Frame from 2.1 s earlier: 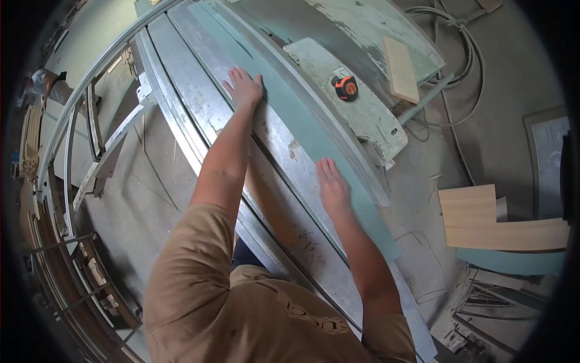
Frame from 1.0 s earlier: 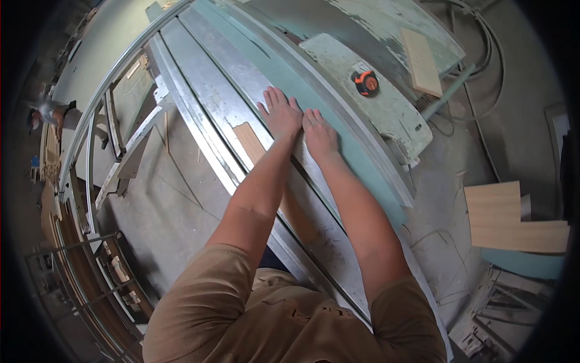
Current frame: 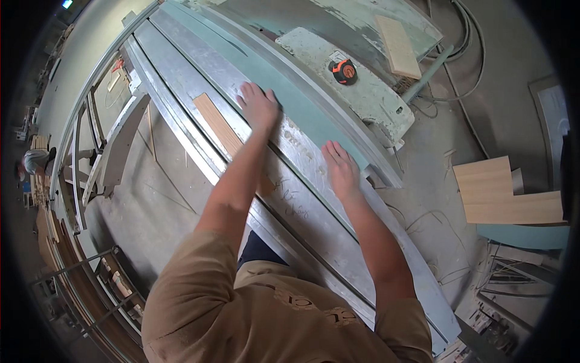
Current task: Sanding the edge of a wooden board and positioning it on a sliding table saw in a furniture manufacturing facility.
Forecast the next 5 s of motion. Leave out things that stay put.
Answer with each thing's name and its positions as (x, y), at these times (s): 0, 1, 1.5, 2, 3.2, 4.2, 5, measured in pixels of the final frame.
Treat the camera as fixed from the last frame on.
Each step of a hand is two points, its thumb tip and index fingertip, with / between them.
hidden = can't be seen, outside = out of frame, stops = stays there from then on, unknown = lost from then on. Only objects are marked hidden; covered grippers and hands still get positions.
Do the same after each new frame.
long green board: (276, 86) (271, 91) (276, 98) (270, 107) (312, 113) (308, 115) (299, 107)
left hand: (269, 91)/(250, 83) (299, 129)/(279, 115) (295, 133)/(276, 119) (288, 140)/(269, 125) (330, 139)/(310, 125) (319, 136)/(301, 123) (309, 128)/(292, 116)
right hand: (331, 161)/(326, 148) (394, 273)/(404, 265) (397, 284)/(408, 279) (390, 290)/(401, 284) (419, 288)/(429, 282) stops

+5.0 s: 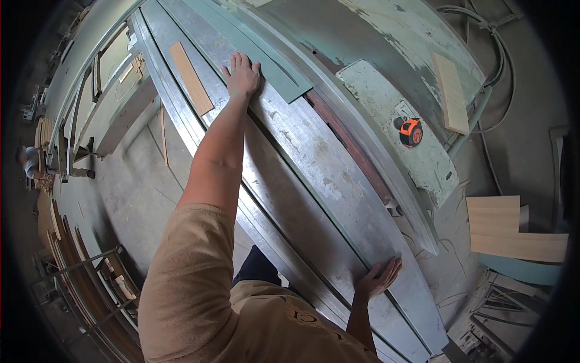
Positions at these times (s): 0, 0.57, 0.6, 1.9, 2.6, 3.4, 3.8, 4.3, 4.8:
long green board: (246, 44) (240, 39) (241, 38) (213, 53) (214, 55) (213, 53) (208, 49) (201, 42) (193, 48)
narrow green offcut strip: hidden (262, 39) (262, 39) (262, 39) (263, 43) (242, 22) (160, 1) (97, 13) (97, 13)
left hand: (255, 63)/(241, 53) (252, 60)/(238, 51) (253, 60)/(239, 51) (242, 94)/(235, 80) (242, 93)/(235, 79) (244, 94)/(236, 79) (246, 95)/(237, 79) (244, 95)/(235, 80) (247, 109)/(236, 94)
right hand: (379, 265)/(395, 258) (378, 262)/(394, 255) (377, 262)/(394, 255) (383, 200)/(378, 195) (325, 100)/(325, 104) (328, 79)/(328, 87) (347, 41)/(357, 37) outside (267, 171)/(274, 149)

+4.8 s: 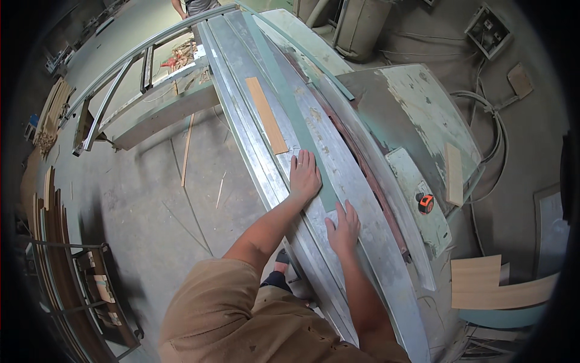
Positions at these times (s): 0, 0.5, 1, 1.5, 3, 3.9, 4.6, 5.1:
long green board: (288, 102) (297, 137) (315, 195) (330, 226) (335, 250) (362, 272) (371, 275) (392, 285)
left hand: (317, 168)/(311, 153) (330, 225)/(322, 204) (326, 281)/(294, 246) unknown
right hand: (329, 220)/(339, 205) (331, 256)/(340, 240) (355, 311)/(366, 295) (361, 325)/(371, 311) (365, 334)/(377, 319) outside (389, 361)/(395, 358) outside

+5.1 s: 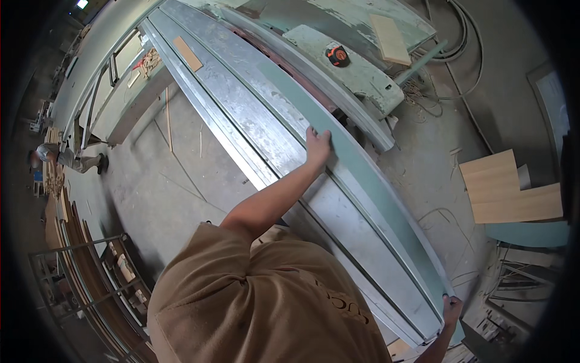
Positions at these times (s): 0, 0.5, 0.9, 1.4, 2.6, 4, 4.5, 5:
long green board: (349, 154) (371, 155) (364, 146) (358, 136) (345, 116) (326, 105) stops
left hand: (327, 131)/(318, 125) (337, 114)/(308, 103) (327, 105)/(299, 94) (315, 93)/(288, 85) (297, 77)/(273, 72) (299, 78)/(276, 72) (289, 71)/(267, 66) (293, 73)/(270, 67)
right hand: (445, 295)/(451, 305) (462, 263)/(468, 272) (459, 257)/(466, 267) (460, 248)/(467, 259) (434, 197)/(443, 217) (429, 237)/(430, 238) (436, 237)/(436, 236) (447, 243)/(450, 241)

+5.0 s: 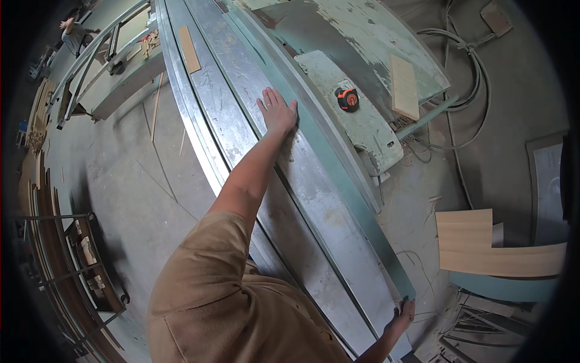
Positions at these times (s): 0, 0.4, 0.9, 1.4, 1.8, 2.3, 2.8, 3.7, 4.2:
long green board: (322, 145) (318, 141) (313, 132) (304, 117) (288, 95) (281, 83) (282, 87) (273, 74) (270, 66)
left hand: (294, 101)/(271, 88) (289, 94)/(266, 83) (299, 111)/(276, 97) (299, 112)/(276, 98) (299, 112)/(276, 97) (301, 112)/(278, 98) (296, 105)/(275, 92) (301, 126)/(289, 109) (301, 121)/(288, 104)
right hand: (409, 302)/(413, 298) (401, 291)/(405, 285) (385, 267)/(387, 260) (363, 234)/(362, 230) (341, 198)/(343, 195) (314, 163)/(334, 166) (304, 171)/(316, 152) (299, 156)/(309, 138) (288, 160)/(294, 145)

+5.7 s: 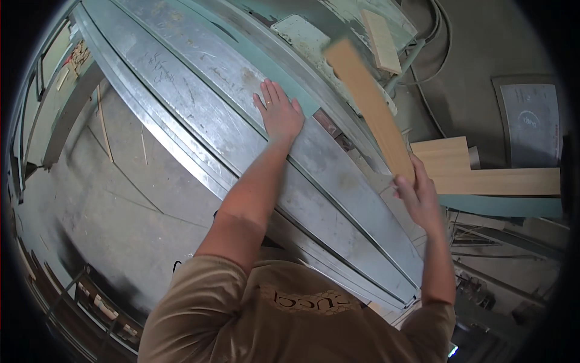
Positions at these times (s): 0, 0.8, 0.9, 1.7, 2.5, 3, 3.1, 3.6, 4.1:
long green board: (254, 53) (264, 65) (263, 64) (244, 51) (229, 41) (217, 37) (217, 37) (207, 30) (197, 22)
flat wooden push stick: (373, 107) (359, 134) (359, 131) (340, 111) (322, 89) (312, 79) (311, 77) (304, 68) (289, 56)
left hand: (294, 100)/(272, 82) (291, 96)/(270, 79) (291, 94)/(270, 78) (288, 94)/(270, 80) (285, 96)/(270, 78) (294, 107)/(282, 86) (304, 129)/(294, 105) (320, 180)/(321, 153) (320, 179)/(320, 153)
right hand: (399, 177)/(402, 149) (400, 158)/(383, 137) (403, 154)/(384, 133) (388, 133)/(365, 107) (369, 101)/(341, 80) (357, 87)/(334, 71) (356, 84)/(329, 67) (349, 77)/(324, 61) (333, 62)/(308, 47)

